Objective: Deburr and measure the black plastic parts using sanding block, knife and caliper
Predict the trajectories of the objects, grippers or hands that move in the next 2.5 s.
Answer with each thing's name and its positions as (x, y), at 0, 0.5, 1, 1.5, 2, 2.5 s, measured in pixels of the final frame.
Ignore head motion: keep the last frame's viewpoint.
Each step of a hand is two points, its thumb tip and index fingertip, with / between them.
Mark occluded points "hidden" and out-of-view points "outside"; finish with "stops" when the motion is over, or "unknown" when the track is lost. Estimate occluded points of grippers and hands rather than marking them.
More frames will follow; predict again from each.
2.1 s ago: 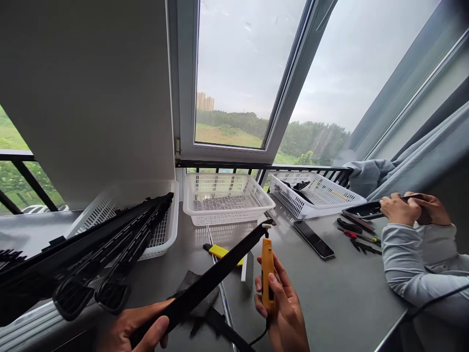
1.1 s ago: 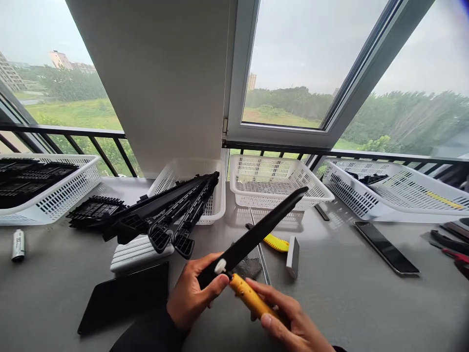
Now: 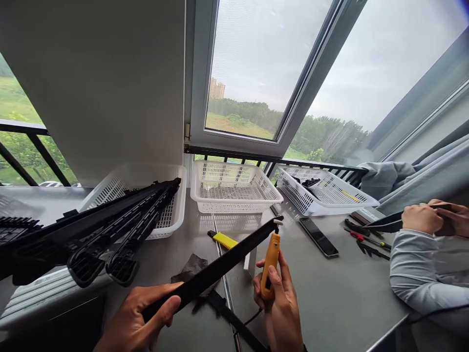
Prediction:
long black plastic wiper arm: (213, 274) (206, 256) (200, 257) (198, 250) (213, 266) (204, 249)
orange rotary tool: (270, 264) (223, 288) (204, 334) (225, 284) (266, 260) (224, 287)
left hand: (181, 296)/(187, 290) (153, 280)/(190, 277) (144, 278)/(188, 274) (153, 274)/(184, 274) (175, 293)/(189, 287) (165, 278)/(187, 275)
right hand: (271, 263)/(276, 246) (225, 318)/(219, 274) outside/(201, 318) (226, 310)/(221, 271) (261, 270)/(268, 248) (230, 315)/(223, 273)

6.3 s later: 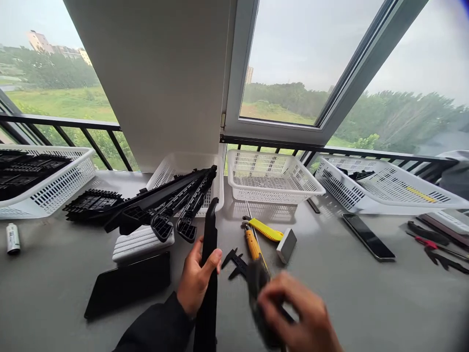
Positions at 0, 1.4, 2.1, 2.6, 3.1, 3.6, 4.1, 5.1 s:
long black plastic wiper arm: (209, 279) (207, 285) (175, 293) (176, 251) (162, 240) (186, 251) (185, 253) (176, 248)
gray sandpaper sheet: (260, 298) (253, 236) (256, 242) stops
black caliper: (245, 273) (245, 273) hidden hidden hidden (259, 258) (265, 259) (276, 253)
left hand: (225, 250)/(220, 246) (201, 250)/(215, 267) (102, 238)/(145, 237) (103, 242)/(138, 230) (116, 231)/(138, 229) (141, 238)/(159, 231) (149, 243)/(166, 235) (151, 243)/(165, 233)
right hand: (258, 293)/(252, 301) (232, 264)/(233, 259) unknown

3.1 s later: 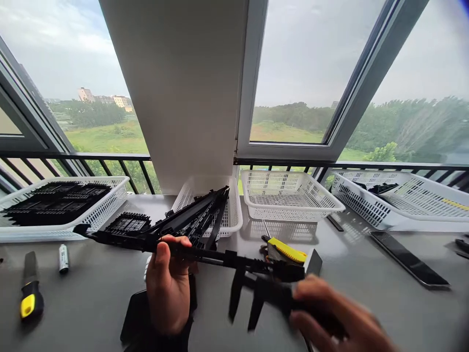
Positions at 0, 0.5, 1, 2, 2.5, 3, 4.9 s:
long black plastic wiper arm: (194, 254) (216, 265) (217, 267) (208, 262) (209, 261) (235, 284) (191, 229)
black caliper: hidden (285, 266) (288, 268) (296, 265) (300, 261) (287, 260) (187, 327)
black smartphone: (143, 313) (143, 313) (143, 313) (143, 313) (143, 313) (143, 313) (175, 307)
left hand: (165, 243)/(175, 243) (183, 251)/(192, 246) (191, 255)/(199, 249) (191, 255)/(197, 247) (194, 257)/(199, 248) (245, 286)/(245, 277) outside/(175, 307)

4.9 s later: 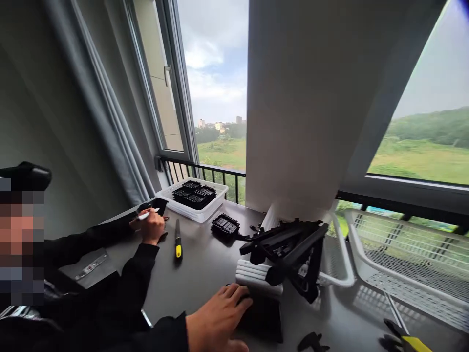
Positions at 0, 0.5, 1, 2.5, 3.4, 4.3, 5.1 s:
black smartphone: (262, 316) (268, 324) (273, 333) (275, 342) (270, 346) (268, 340) (268, 340)

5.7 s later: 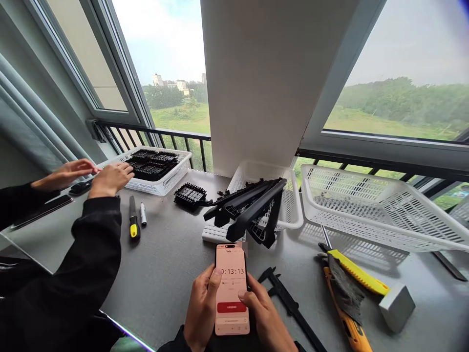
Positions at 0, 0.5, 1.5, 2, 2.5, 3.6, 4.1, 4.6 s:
black smartphone: (231, 288) (231, 288) (231, 287) (229, 291) (234, 286) (233, 285) (233, 289) (238, 298)
left hand: (223, 265)/(228, 286) (222, 264)/(225, 285) (220, 263)/(225, 285) (216, 250)/(215, 272) (220, 268)/(222, 277) (219, 269)/(221, 277) (216, 269)/(221, 281) (221, 275)/(226, 290)

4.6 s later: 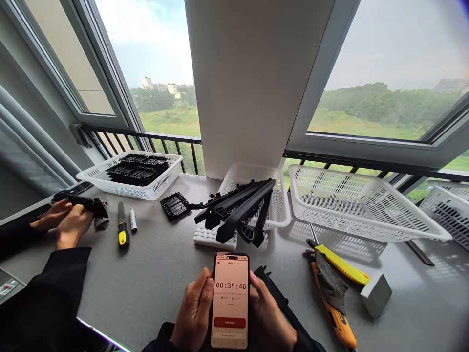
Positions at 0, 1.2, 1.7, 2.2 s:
right hand: (249, 270)/(210, 289) (245, 276)/(213, 286) (245, 280)/(212, 284) (245, 274)/(216, 280)

